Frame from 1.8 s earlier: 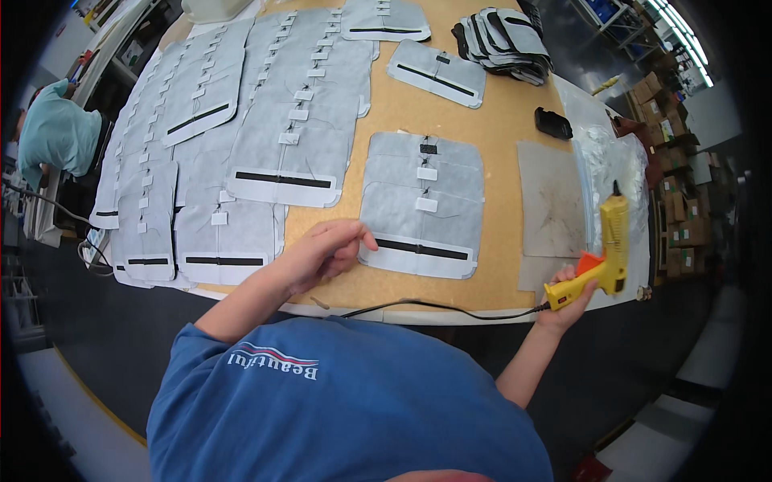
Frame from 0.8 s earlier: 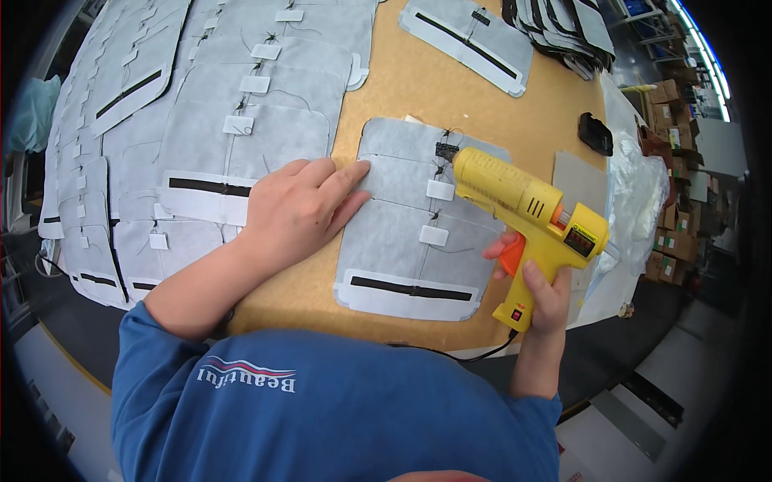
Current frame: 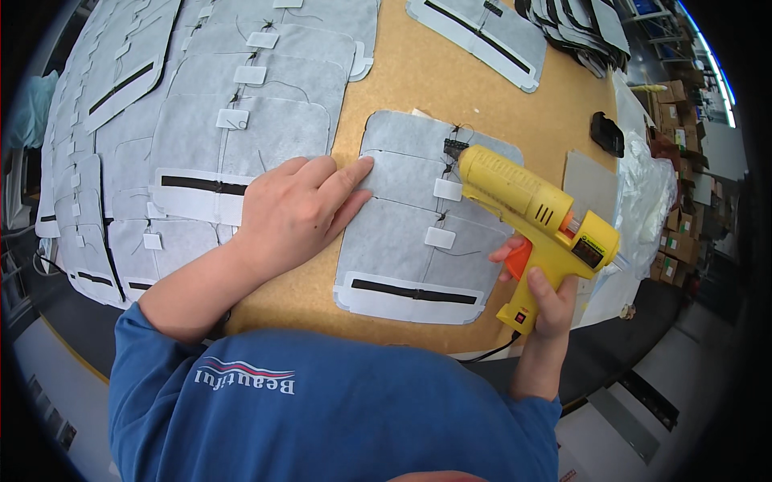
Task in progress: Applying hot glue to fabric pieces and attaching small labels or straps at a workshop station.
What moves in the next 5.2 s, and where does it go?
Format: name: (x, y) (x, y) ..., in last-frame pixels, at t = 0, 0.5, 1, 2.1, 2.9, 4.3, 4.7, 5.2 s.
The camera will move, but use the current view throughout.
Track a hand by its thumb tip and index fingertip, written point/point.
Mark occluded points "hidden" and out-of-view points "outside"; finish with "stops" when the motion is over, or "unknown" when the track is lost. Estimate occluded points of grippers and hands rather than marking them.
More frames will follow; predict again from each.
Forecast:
bunch of small white labels: hidden hidden hidden hidden hidden (328, 205) (333, 223) (327, 219)
right hand: (531, 270)/(527, 226) (537, 260)/(527, 222) (546, 261)/(531, 230) (535, 267)/(523, 227) (543, 267)/(529, 236) (542, 272)/(534, 232) (535, 262)/(531, 222) (543, 261)/(527, 234)

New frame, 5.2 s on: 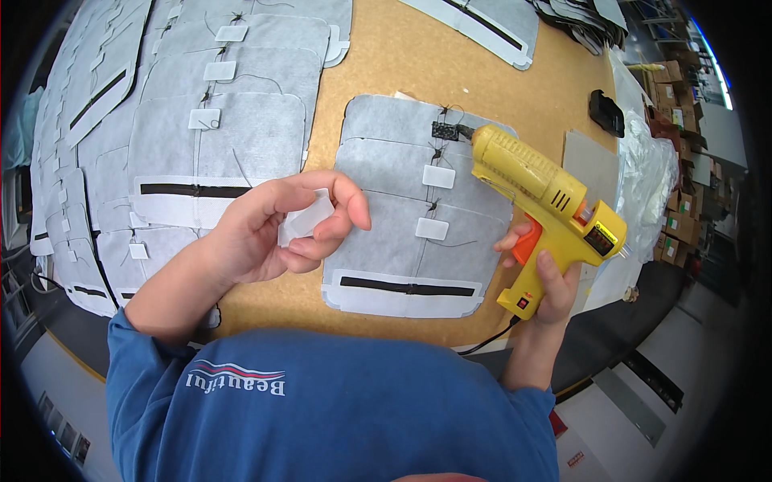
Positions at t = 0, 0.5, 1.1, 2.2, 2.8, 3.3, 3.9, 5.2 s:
yellow hot glue gun: (552, 210) (542, 214) (550, 221) (590, 249) (589, 259) stops
bunch of small white labels: (305, 217) (312, 225) (306, 225) (353, 254) (388, 316) (391, 306) hidden hidden
small white label: hidden hidden hidden hidden hidden (426, 301) (434, 116) (443, 127)
left hand: (312, 185)/(355, 225) (320, 161)/(360, 231) (312, 185)/(316, 232) (387, 283)/(393, 248) (406, 334)/(416, 320) (398, 323)/(414, 321) (429, 129)/(410, 152) (403, 146)/(438, 133)
right hand: (544, 250)/(526, 220) (534, 259)/(528, 215) (544, 262)/(533, 223) (598, 276)/(584, 253) (484, 322)/(498, 323) (444, 302)/(449, 295) (448, 111)/(455, 118) (449, 180)/(458, 139)

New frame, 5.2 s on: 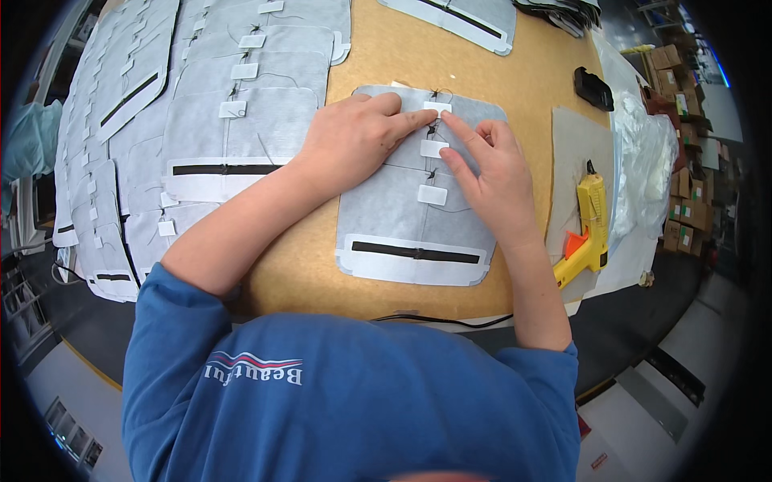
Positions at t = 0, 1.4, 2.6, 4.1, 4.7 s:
overlapping stack of grey fabric panels: (420, 189) (419, 188) (144, 138) (233, 137) (233, 137)
grey fabric panel with black strip: (451, 16) (451, 16) (451, 16) outside (394, 222)
small white label: (437, 110) (436, 108) (130, 88) (247, 46) (247, 46)
left hand: (403, 129)/(433, 115) (372, 91)/(363, 84) (105, 151)/(109, 148) (310, 242)/(335, 243) (343, 245)/(334, 248)
right hand: (447, 156)/(450, 119) (434, 152)/(460, 107) (496, 178)/(510, 135) (486, 17)/(489, 20) (530, 240)/(547, 228)

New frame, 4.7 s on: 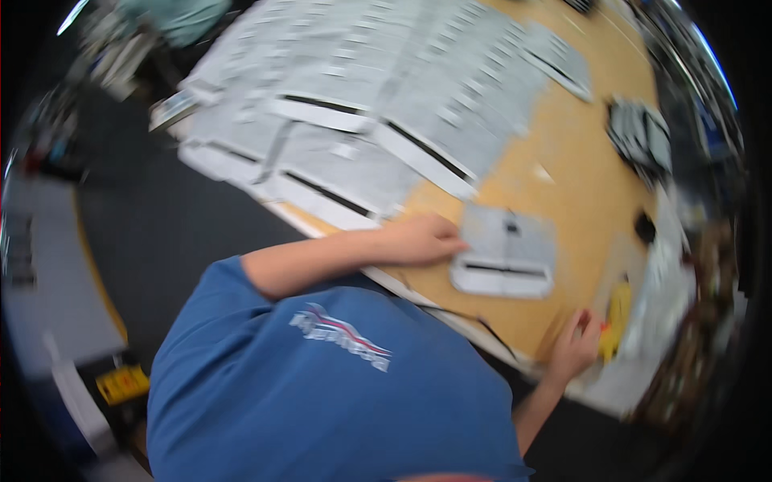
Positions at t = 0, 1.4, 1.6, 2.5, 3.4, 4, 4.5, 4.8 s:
yellow hot glue gun: (616, 319) (637, 327) (621, 305) (571, 284) (575, 282) (575, 289) (572, 289) (569, 282)
left hand: (467, 247)/(448, 251) (481, 239)/(489, 223) (480, 239)/(489, 223) (477, 247)/(490, 223) stops
right hand: (572, 312)/(585, 309) (605, 366)/(622, 329) (587, 354)/(603, 317) (553, 329)/(561, 307) (558, 327)/(563, 305) (557, 332)/(565, 311) (550, 333)/(560, 309) (549, 327)/(559, 303)

